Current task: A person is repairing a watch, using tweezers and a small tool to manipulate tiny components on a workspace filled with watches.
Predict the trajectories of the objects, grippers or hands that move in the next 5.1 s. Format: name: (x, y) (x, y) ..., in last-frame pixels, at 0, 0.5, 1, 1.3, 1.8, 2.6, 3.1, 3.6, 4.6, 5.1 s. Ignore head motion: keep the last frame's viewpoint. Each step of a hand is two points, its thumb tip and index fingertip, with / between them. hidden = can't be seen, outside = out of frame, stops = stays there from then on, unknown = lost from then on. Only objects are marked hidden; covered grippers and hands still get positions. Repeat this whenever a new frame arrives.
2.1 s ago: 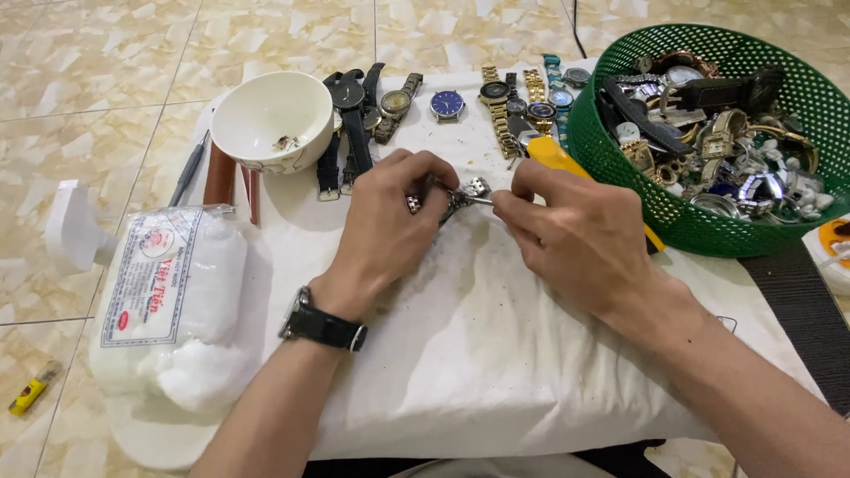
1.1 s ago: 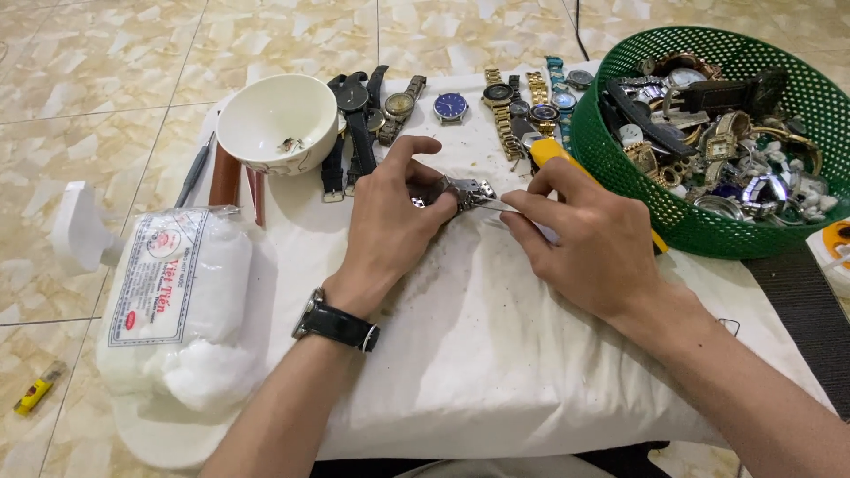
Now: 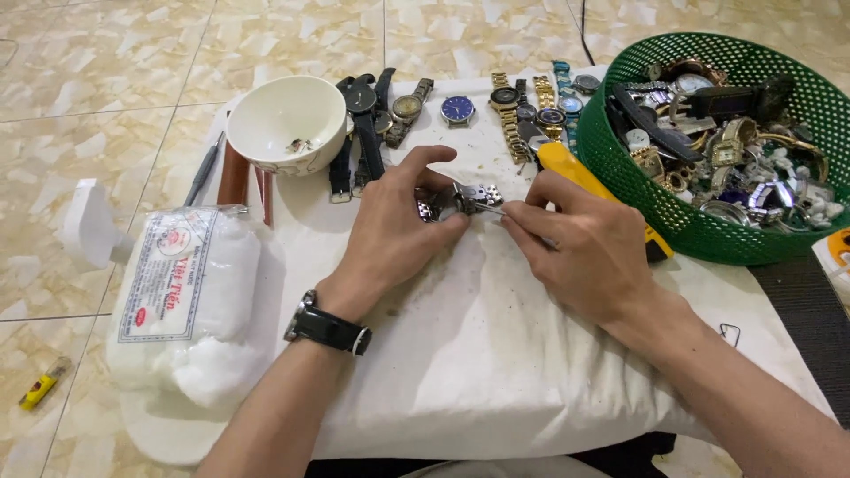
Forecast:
metal tweezers: (495, 210) (492, 207) (494, 213) (496, 220) (494, 210) (490, 217) (488, 209) (490, 213) (490, 222) (511, 203)
left hand: (455, 225)/(453, 158) (457, 223)/(451, 154) (458, 222)/(450, 154) (457, 223)/(451, 155) (459, 224)/(453, 154) (456, 229)/(441, 143) (456, 228)/(443, 143) (457, 227)/(449, 141) (448, 242)/(447, 151) (439, 184)/(432, 141)
right hand: (509, 215)/(502, 209) (506, 207)/(495, 206) (506, 217)/(498, 214) (514, 224)/(505, 222) (508, 215)/(500, 212) (506, 221)/(496, 218) (502, 212)/(490, 206) (507, 220)/(497, 214) (505, 221)/(497, 220) (529, 209)/(522, 206)

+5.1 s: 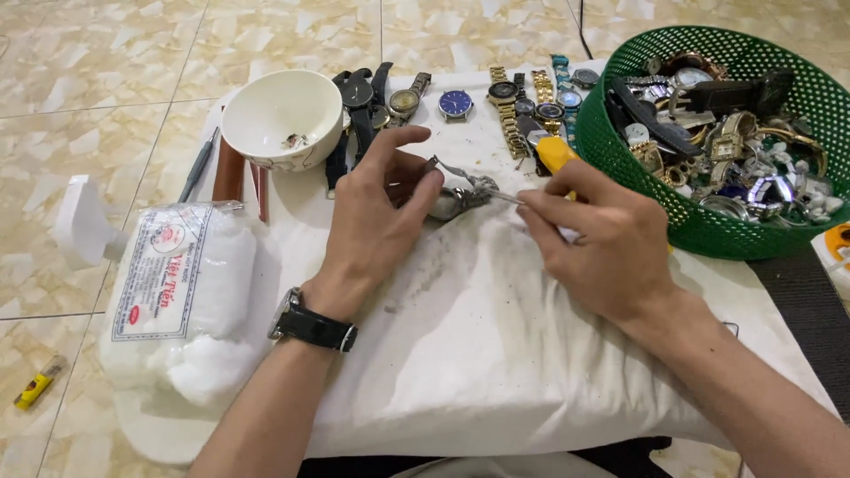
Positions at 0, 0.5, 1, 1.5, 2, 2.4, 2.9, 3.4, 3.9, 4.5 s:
silver metal-bracelet watch: (457, 194) (447, 200) (475, 200) stops
metal tweezers: (509, 199) (487, 182) (490, 170) (496, 170) (528, 208) (536, 167) (538, 174) (535, 232) stops
strapless blue-dial watch case: (456, 104) (456, 104) (456, 104) (456, 104) (456, 104) (456, 104) (456, 104) (456, 105) (462, 99) (471, 126)
yellow utility knife: (556, 154) (556, 154) (556, 154) (556, 154) (556, 154) (556, 154) (556, 154) (545, 151) (564, 175) (569, 186)
left hand: (436, 180)/(429, 136) (474, 198)/(469, 144) (452, 173)/(455, 158) (453, 171)/(456, 158) (466, 138)/(467, 159) (634, 126)/(663, 120) (455, 142)/(464, 132) (463, 115)/(446, 77) (448, 90)/(452, 76) (438, 124)/(470, 87)
right hand: (526, 205)/(519, 202) (503, 194)/(499, 184) (505, 183)/(501, 180) (516, 184)/(506, 185) (499, 204)/(500, 197) (508, 227)/(517, 188) (533, 204)/(524, 154) (552, 184)/(551, 132) (542, 188)/(546, 127) (514, 169)/(528, 135)

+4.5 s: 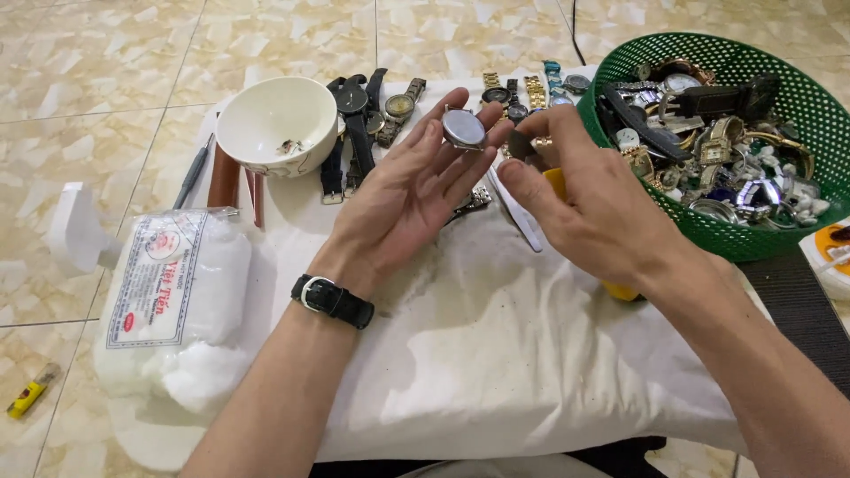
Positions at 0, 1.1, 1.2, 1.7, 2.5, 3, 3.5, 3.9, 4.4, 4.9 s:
yellow utility knife: (560, 189) (603, 267) (607, 267) (597, 256) (619, 283) (617, 280) (618, 280) (621, 280) (583, 262) (482, 164)
left hand: (431, 127)/(462, 90) (445, 140)/(460, 98) (446, 140)/(458, 96) (442, 140)/(455, 91) (445, 135)/(458, 91) (445, 135)/(460, 90) (445, 138)/(460, 94) (449, 145)/(461, 98) (439, 137)/(458, 99) (438, 135)/(454, 96)
right hand: (506, 172)/(520, 137) (501, 177)/(465, 118) (501, 176)/(463, 119) (497, 172)/(455, 117) (489, 181)/(455, 116) (494, 176)/(460, 115) (492, 182)/(458, 119) (490, 188)/(453, 123) (496, 175)/(454, 123) (487, 180)/(451, 124)

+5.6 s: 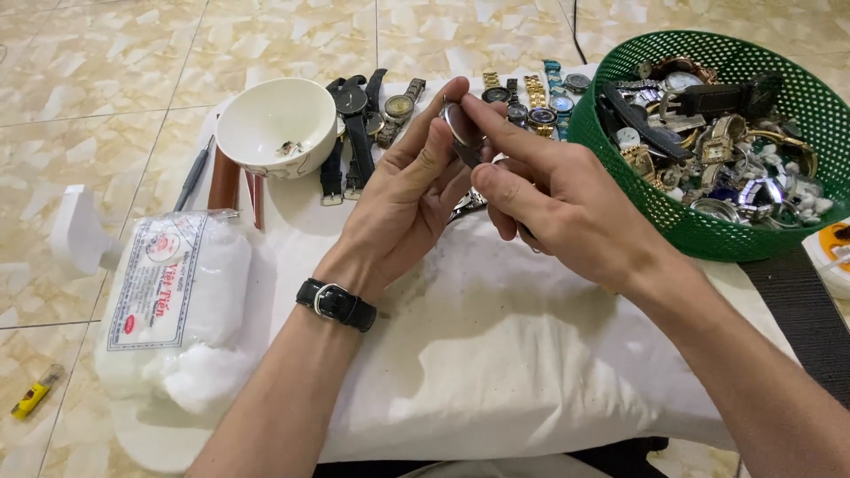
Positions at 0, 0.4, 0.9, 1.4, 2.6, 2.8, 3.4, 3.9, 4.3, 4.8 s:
strapless blue-dial watch case: (458, 129) (461, 130) (459, 130) (460, 130) (440, 123) (441, 123) (450, 119) stops
yellow utility knife: (473, 159) (475, 160) (513, 184) (498, 170) (501, 177) (500, 174) (582, 275) (588, 271) (588, 268) (582, 264)
left hand: (438, 128)/(463, 78) (438, 128)/(468, 82) (435, 130)/(466, 81) (438, 131)/(463, 80) (422, 123)/(445, 85) (421, 122)/(441, 79) (432, 121)/(450, 75) (433, 125)/(454, 79) stops
right hand: (481, 180)/(450, 100) (481, 180)/(456, 100) (478, 185)/(462, 106) (479, 184)/(458, 100) (457, 173)/(439, 110) (457, 171)/(436, 108) (473, 164)/(444, 106) (473, 172)/(444, 102) (471, 167)/(439, 101) (473, 169)/(438, 113)

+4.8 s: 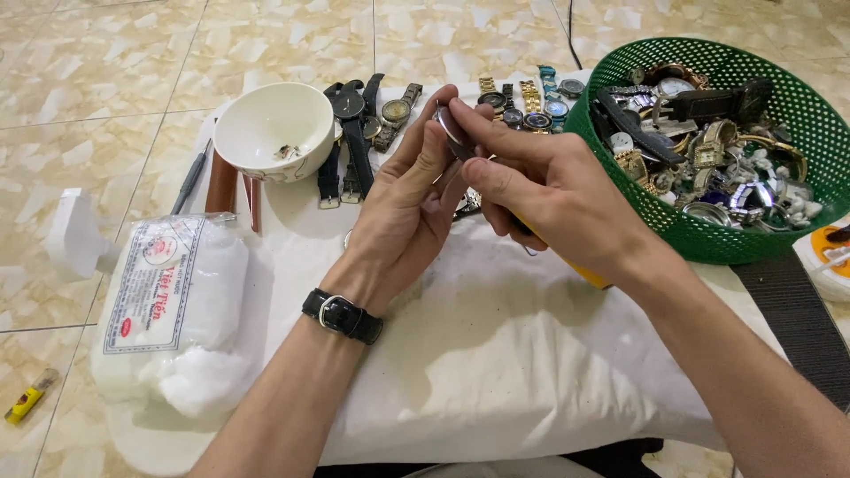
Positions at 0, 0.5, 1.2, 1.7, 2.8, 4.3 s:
silver metal-bracelet watch: (467, 204) (467, 204) (467, 204) (467, 204) (467, 204) (414, 216)
metal tweezers: hidden hidden (505, 205) (505, 205) (505, 205) (404, 168)
strapless blue-dial watch case: (452, 129) (437, 125) (454, 130) (429, 153) (441, 159) hidden
yellow utility knife: (579, 268) (565, 248) (549, 223) (585, 250) (659, 260) (565, 255)
round steel watch case back: hidden hidden (486, 99) (521, 165) hidden (529, 175)
left hand: (431, 133)/(450, 87) (419, 123)/(437, 83) (429, 133)/(452, 100) (448, 171)/(423, 129) (475, 216)/(462, 187) (432, 219)/(386, 204)
right hand: (471, 174)/(436, 119) (451, 165)/(431, 110) (520, 105)/(484, 123) (549, 150)/(547, 205) (542, 198)/(534, 144) (425, 161)/(424, 159)

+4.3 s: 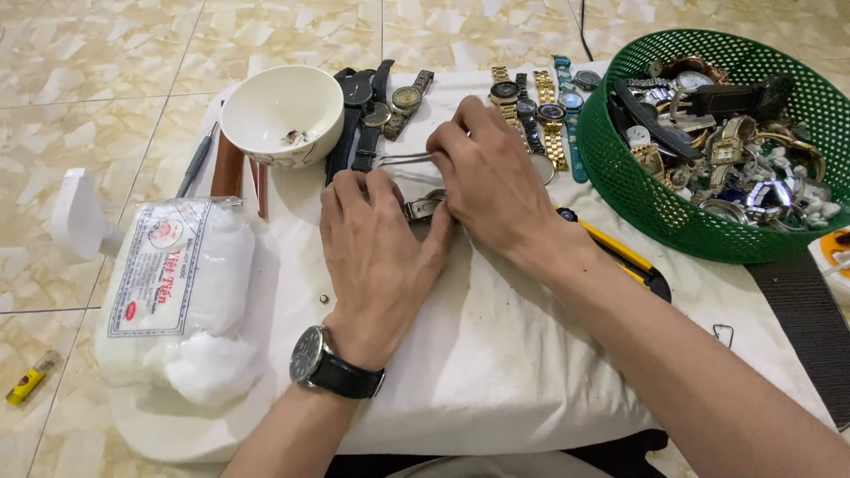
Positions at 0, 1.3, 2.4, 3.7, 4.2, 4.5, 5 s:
silver metal-bracelet watch: (426, 207) (457, 204) stops
metal tweezers: (414, 158) (496, 147) (497, 158) (492, 159) stops
left hand: (442, 211)/(395, 194) (441, 178)/(435, 106) (457, 174)/(425, 113) stops
right hand: (436, 152)/(434, 149) (512, 156)/(506, 152) (511, 166)/(507, 154) (510, 157)/(492, 153) (511, 162)/(492, 156) (512, 160)/(491, 155) (512, 157)/(492, 148)

